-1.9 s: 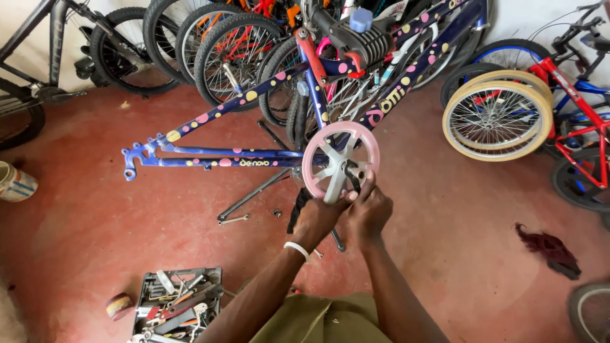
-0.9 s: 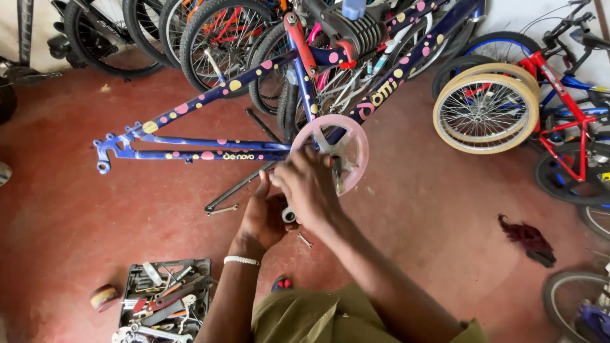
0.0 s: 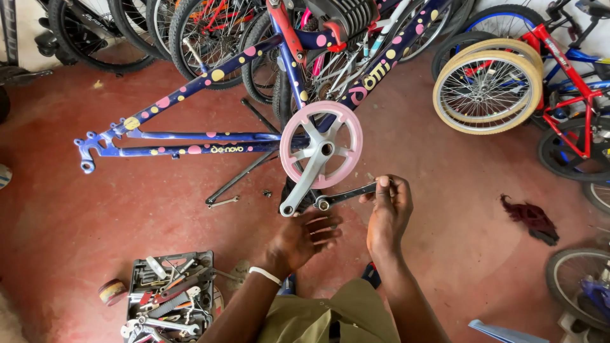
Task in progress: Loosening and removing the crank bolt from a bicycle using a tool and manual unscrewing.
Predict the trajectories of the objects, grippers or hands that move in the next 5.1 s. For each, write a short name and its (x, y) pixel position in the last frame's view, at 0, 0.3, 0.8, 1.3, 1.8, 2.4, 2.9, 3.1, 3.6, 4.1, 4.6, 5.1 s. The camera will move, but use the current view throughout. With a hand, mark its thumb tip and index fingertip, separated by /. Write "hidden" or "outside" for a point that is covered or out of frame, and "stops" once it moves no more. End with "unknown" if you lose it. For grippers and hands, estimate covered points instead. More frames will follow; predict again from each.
crank puller tool with black handle: (345, 195) (353, 193) (346, 199) (341, 191) (350, 184) (344, 188) (353, 187) (360, 183) (356, 184) (346, 179) (366, 186) (348, 180)
left hand: (312, 207)/(330, 212) (326, 203)/(334, 185) (313, 183)/(327, 175) (321, 177)/(323, 165) (330, 169)/(332, 172) (330, 169)/(320, 177) (322, 165)/(314, 167) (298, 154)/(300, 161) (302, 175)/(304, 199) (308, 181)/(317, 209) (310, 189)/(320, 212) (310, 192)/(320, 215)
right hand: (383, 177)/(378, 180) (400, 180)/(391, 183) (368, 202)/(353, 196) (340, 196)/(341, 178) (348, 190)/(352, 174) (335, 194)/(339, 176) (338, 195)/(346, 185) (348, 188)/(355, 184) (327, 180)/(336, 157) (324, 179)/(330, 154) (342, 182)/(344, 168) (327, 179)/(333, 156)

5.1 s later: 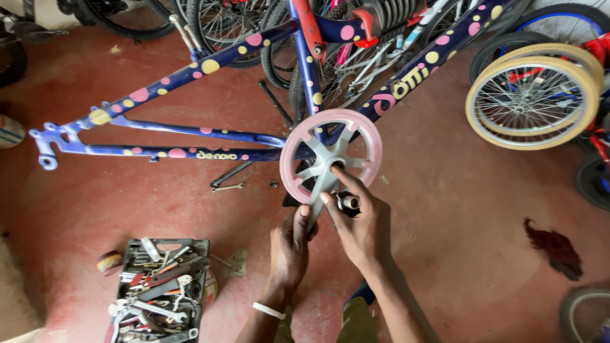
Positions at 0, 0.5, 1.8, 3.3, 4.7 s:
crank puller tool with black handle: (348, 204) (348, 200) (390, 238) (413, 273) (404, 266)
silver crank with pink chainring guard: (332, 162) (332, 164) (337, 169) (352, 167) (352, 167)
left hand: (304, 208)/(314, 233) (307, 213)/(316, 236) (307, 219)/(303, 216) (403, 230)/(397, 219) (396, 216)/(399, 201)
right hand: (323, 199)/(334, 172) (322, 197)/(332, 174) (394, 229)/(380, 189) (429, 266)/(397, 205) (415, 260)/(399, 199)

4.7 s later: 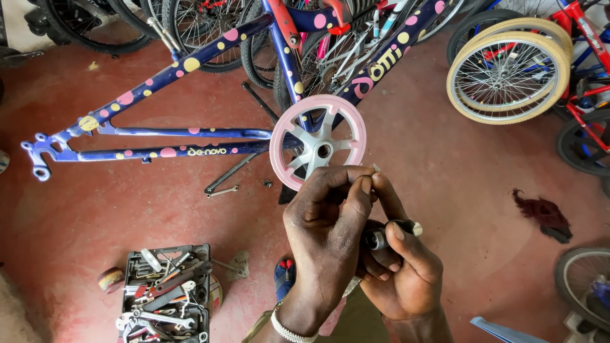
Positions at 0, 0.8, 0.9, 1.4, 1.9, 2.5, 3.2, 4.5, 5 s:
crank puller tool with black handle: (383, 238) (388, 236) (388, 235) (389, 236) (388, 234) (381, 232) (374, 226) (368, 225) (363, 222)
left hand: (368, 190)/(370, 176) (378, 192)/(376, 177) (375, 193)/(374, 184) (372, 198)/(379, 189) (379, 197)/(364, 175) (371, 194)/(368, 178) (356, 178)/(364, 178) (347, 178)/(355, 180) (310, 178)/(317, 191)
right hand: (391, 231)/(374, 178) (398, 227)/(372, 177) (397, 227)/(372, 180) (400, 224)/(377, 177) (398, 222)/(372, 174) (390, 222)/(370, 177) (386, 213)/(359, 197) (370, 217)/(355, 189) (346, 213)/(339, 207)

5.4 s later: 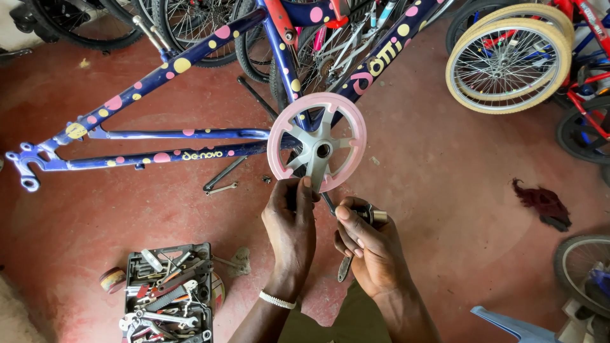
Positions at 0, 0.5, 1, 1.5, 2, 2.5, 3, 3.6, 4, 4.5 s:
left hand: (307, 183)/(312, 191) (309, 184)/(312, 192) (344, 197)/(361, 177) (343, 190)/(362, 180) (346, 189)/(364, 182) (342, 185)/(361, 183) (340, 185)/(359, 183) (347, 193)/(338, 175) (349, 194)/(339, 179) (350, 194)/(341, 179)
right hand: (344, 214)/(341, 206) (358, 212)/(348, 203) (366, 208)/(346, 187) (363, 210)/(346, 190) (366, 207)/(374, 226) (363, 208)/(362, 216) (360, 209)/(361, 216) (369, 201)/(348, 181) (368, 202)/(348, 183) (364, 207)/(345, 183)

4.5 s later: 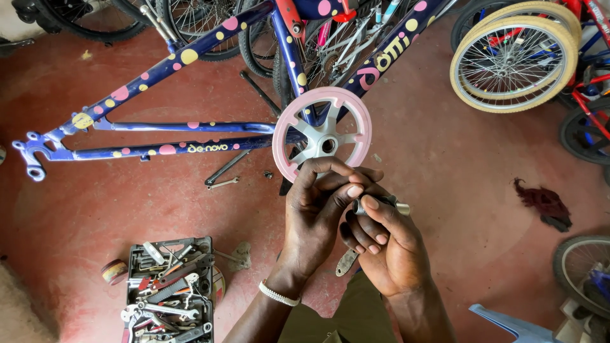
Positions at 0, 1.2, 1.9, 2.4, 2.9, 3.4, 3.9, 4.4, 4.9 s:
left hand: (358, 189)/(348, 174) (354, 196)/(348, 176) (353, 193)/(344, 178) (350, 189)/(335, 177) (349, 189)/(339, 177) (348, 188)/(337, 176) (345, 188)/(337, 179) (347, 189)/(336, 177) (345, 189)/(341, 178)
right hand: (370, 203)/(351, 179) (372, 203)/(356, 196) (369, 205)/(348, 180) (366, 204)/(345, 174) (363, 206)/(344, 179) (361, 209)/(343, 175) (357, 211)/(341, 176) (358, 212)/(343, 177) (352, 212)/(336, 173)

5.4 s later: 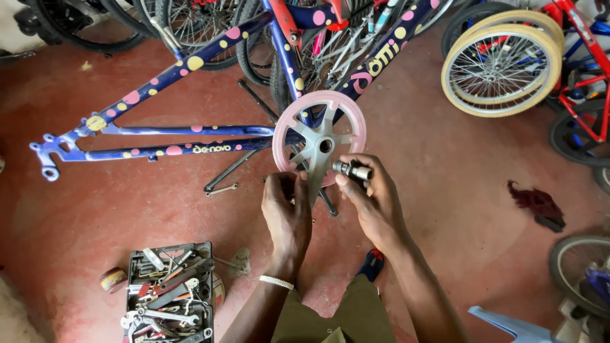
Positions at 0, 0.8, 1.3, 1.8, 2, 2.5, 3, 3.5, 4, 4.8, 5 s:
crank puller tool with black handle: (356, 172) (341, 155) (342, 146) (337, 146) (336, 146) (328, 157) (340, 153) (328, 156) (341, 144) (334, 153) (343, 150)
left hand: (303, 174)/(296, 181) (333, 170)/(298, 181) (329, 169)/(304, 175) (350, 163)/(317, 175) (350, 159)/(318, 170) (349, 157)/(316, 167) (347, 158)/(316, 168) (341, 154)/(315, 167) (343, 153)/(315, 165) stops
right hand: (339, 178)/(342, 157) (338, 158)/(336, 147) (344, 150)/(346, 148) (342, 143)/(345, 138) (342, 146)/(346, 141) (316, 188)/(318, 184) (349, 157)/(355, 163) (314, 182)/(318, 191) (344, 143)/(354, 141) (352, 166)/(348, 180) (347, 150)/(361, 153)

